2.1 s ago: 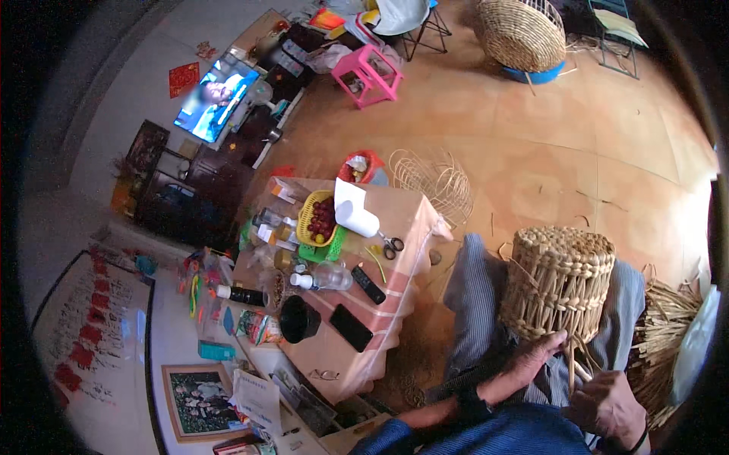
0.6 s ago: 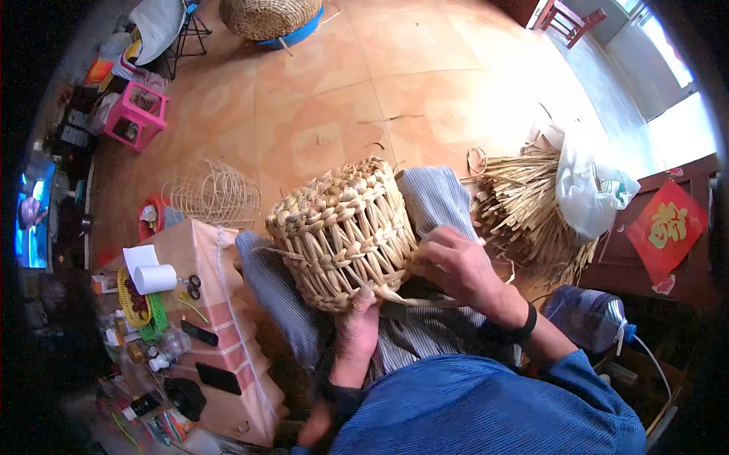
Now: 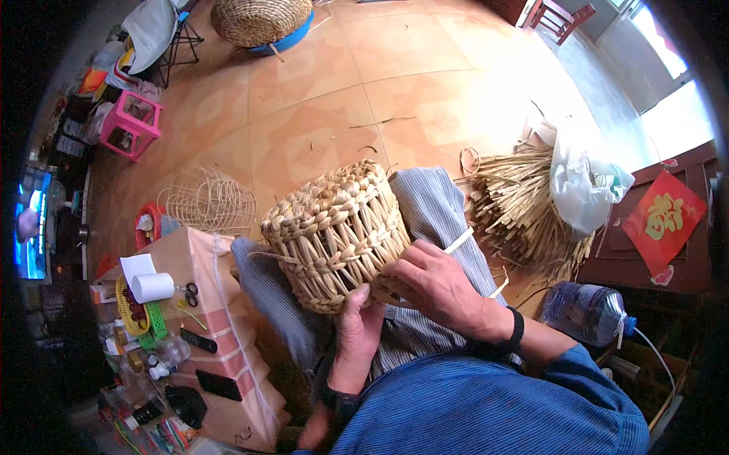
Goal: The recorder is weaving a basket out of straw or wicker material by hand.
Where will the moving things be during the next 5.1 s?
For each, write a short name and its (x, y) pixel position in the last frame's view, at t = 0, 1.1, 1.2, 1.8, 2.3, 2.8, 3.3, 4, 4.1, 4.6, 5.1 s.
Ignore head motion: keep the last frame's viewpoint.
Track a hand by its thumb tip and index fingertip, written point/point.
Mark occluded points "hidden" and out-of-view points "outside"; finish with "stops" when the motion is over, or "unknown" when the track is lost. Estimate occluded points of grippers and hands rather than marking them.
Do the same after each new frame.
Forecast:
small woven straw basket: (337, 237) (342, 237) (343, 235) (337, 238) (344, 238) (337, 238) (339, 238) (355, 233) stops
straw weaving strands: (456, 243) (462, 261) (470, 258) (402, 287) (418, 266) (466, 245) (458, 246) (485, 244) (483, 247) (477, 260) (478, 232)
left hand: (361, 287)/(356, 263) (378, 303)/(378, 287) (375, 307)/(366, 286) (360, 297)/(341, 259) (381, 302)/(356, 264) (383, 293)/(351, 263) (382, 288)/(349, 258) (389, 269)/(392, 245) (388, 268)/(393, 246) (395, 264)/(384, 240) (374, 281)/(368, 265)
right hand: (394, 291)/(392, 272) (388, 300)/(392, 293) (401, 303)/(405, 297) (409, 283)/(409, 267) (408, 313)/(399, 294) (385, 267)/(389, 252) (386, 283)/(377, 269) (410, 263)/(412, 255) (403, 263)/(405, 255) (392, 266)/(399, 262) (407, 258)/(411, 252)

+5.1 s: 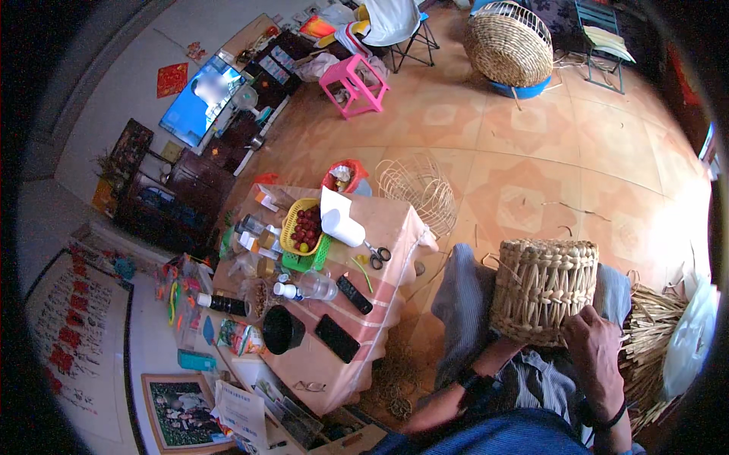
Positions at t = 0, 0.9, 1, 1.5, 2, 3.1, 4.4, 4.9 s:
straw weaving strands: (624, 339) (566, 348) (566, 347) (565, 348) (563, 348) (565, 344) (568, 357) (548, 355)
left hand: (531, 339)/(539, 323) (510, 328)/(512, 308) (513, 326)/(514, 307) (518, 336)/(522, 314) (522, 331)/(526, 309) (538, 345)/(545, 325) (546, 351)/(546, 334) (531, 336)/(528, 307)
right hand: (572, 333)/(577, 330) (572, 330)/(575, 322) (570, 330)/(576, 323) (571, 328)/(577, 320) (568, 327)/(576, 323) (569, 333)/(577, 324) (581, 346)/(587, 334) (565, 345)/(573, 338)

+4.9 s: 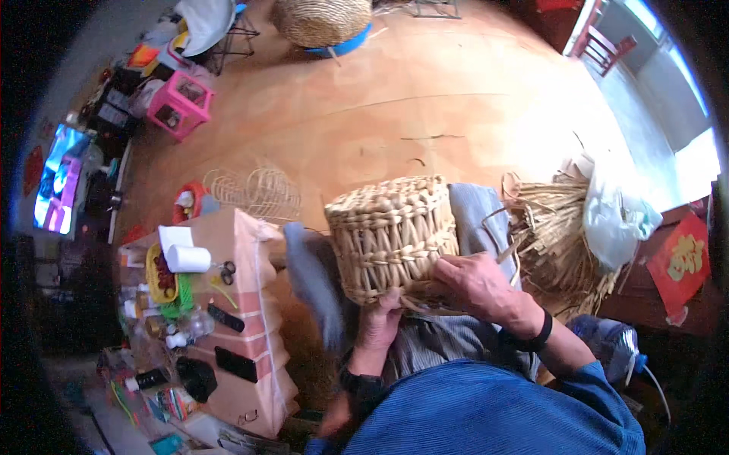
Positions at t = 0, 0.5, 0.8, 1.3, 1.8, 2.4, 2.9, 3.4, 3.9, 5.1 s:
small woven straw basket: (392, 240) (389, 242) (393, 243) (391, 243) (395, 242) (405, 235) (404, 235) (402, 235) (406, 234) (408, 235)
straw weaving strands: (424, 303) (432, 296) (473, 271) (496, 254) (491, 251) (493, 259) (502, 258) (497, 264) (508, 253) (450, 274)
left hand: (396, 290)/(385, 260) (394, 306)/(382, 273) (415, 310)/(395, 274) (410, 296)/(390, 267) (414, 298)/(415, 278) (425, 291)/(421, 274) (428, 288)/(421, 263) (428, 288)/(424, 265) (430, 288)/(428, 267) (433, 284)/(425, 261)
right hand: (439, 285)/(445, 274) (441, 285)/(451, 274) (436, 306)/(432, 291) (439, 299)/(439, 284) (433, 280)/(430, 266) (441, 282)/(438, 274) (437, 271)/(443, 267) (433, 282)/(436, 275) (451, 274)/(452, 270) (451, 277)/(454, 272)

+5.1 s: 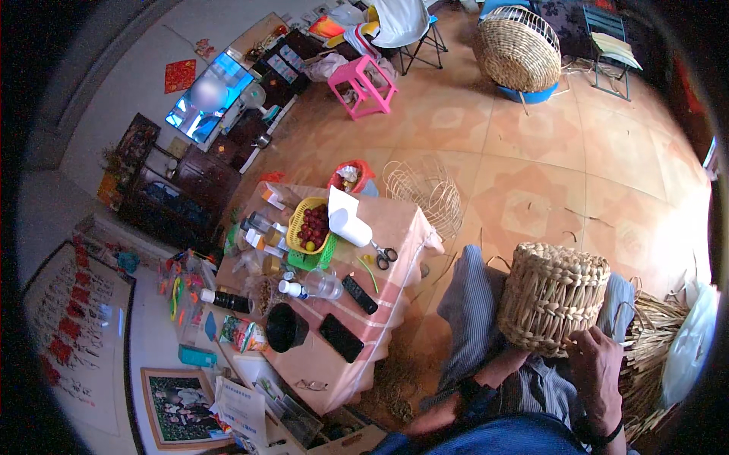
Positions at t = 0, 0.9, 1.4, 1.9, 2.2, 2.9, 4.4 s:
straw weaving strands: (574, 345) (620, 344) (620, 346) (593, 345) (563, 357) (555, 353) (546, 353)
left hand: (547, 350)/(550, 327) (540, 347)/(542, 324) (536, 343)/(536, 322) (519, 353)/(525, 327) (509, 353)/(520, 329) (544, 344)/(540, 316) (533, 367)/(536, 349)
right hand: (573, 347)/(578, 344) (568, 342)/(574, 343) (567, 340)/(574, 343) (574, 356)/(579, 347) (568, 363)/(576, 357) (563, 340)/(571, 338) (548, 362)/(556, 356)

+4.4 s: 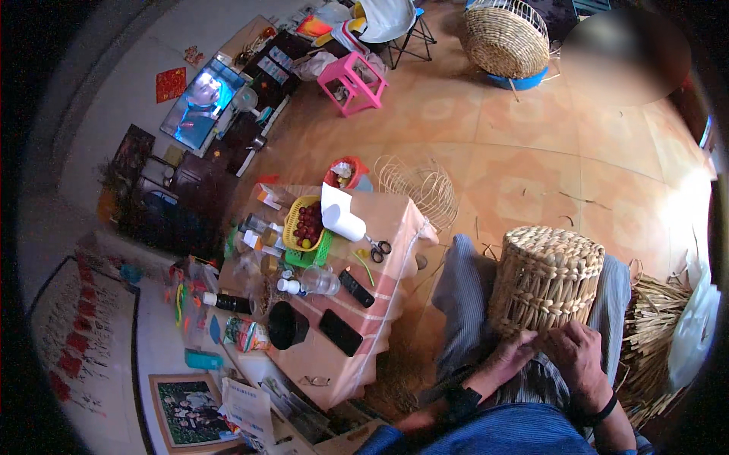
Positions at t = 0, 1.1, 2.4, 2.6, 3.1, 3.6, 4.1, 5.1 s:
straw weaving strands: (544, 339) (558, 347) (631, 331) (573, 333) (613, 352) (612, 359) (619, 375) (610, 337)
left hand: (533, 354)/(536, 336) (533, 340)/(536, 329) (530, 351)/(536, 327) (537, 347)/(544, 332) (543, 337)/(546, 323) (546, 340)/(546, 316) (540, 338)/(549, 323) (523, 334)/(525, 312)
right hand: (546, 349)/(554, 342) (564, 370)/(566, 357) (564, 343)/(571, 340) (561, 342)/(568, 330) (559, 333)/(565, 325) (561, 333)/(563, 327) (564, 338)/(568, 329) outside/(442, 442)

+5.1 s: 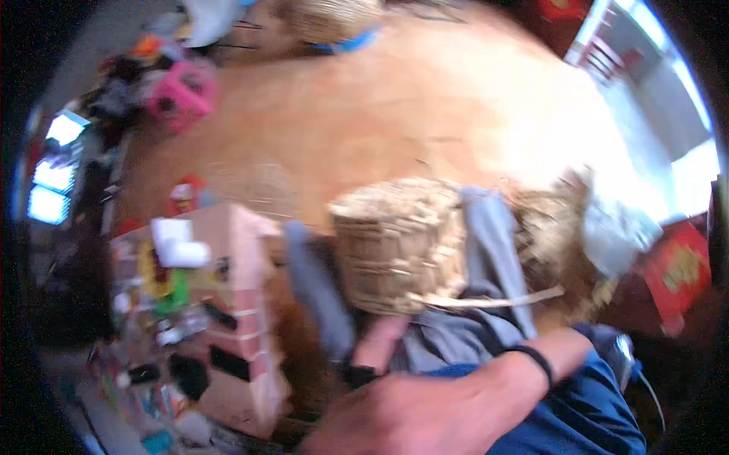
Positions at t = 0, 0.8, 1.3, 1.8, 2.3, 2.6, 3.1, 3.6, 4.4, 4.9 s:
straw weaving strands: (490, 301) (453, 300) (538, 297) (535, 302) (528, 313) (529, 315) (530, 314) (474, 284) (440, 294) (445, 301)
left hand: (404, 295)/(395, 273) (404, 302)/(396, 277) (406, 296)/(396, 269) (409, 301)/(398, 274) (418, 291)/(407, 267) (425, 288)/(412, 264) (425, 289)/(414, 264) (422, 286)/(417, 260) (423, 289)/(420, 274) (420, 293)/(414, 270)
right hand: outside (458, 296)/(454, 288) (434, 301)/(444, 288) (435, 300)/(444, 282) (444, 299)/(436, 279) (443, 297)/(440, 277) (450, 299)/(443, 279) (549, 238)/(537, 250) (454, 288)/(466, 278) (463, 291)/(462, 287)

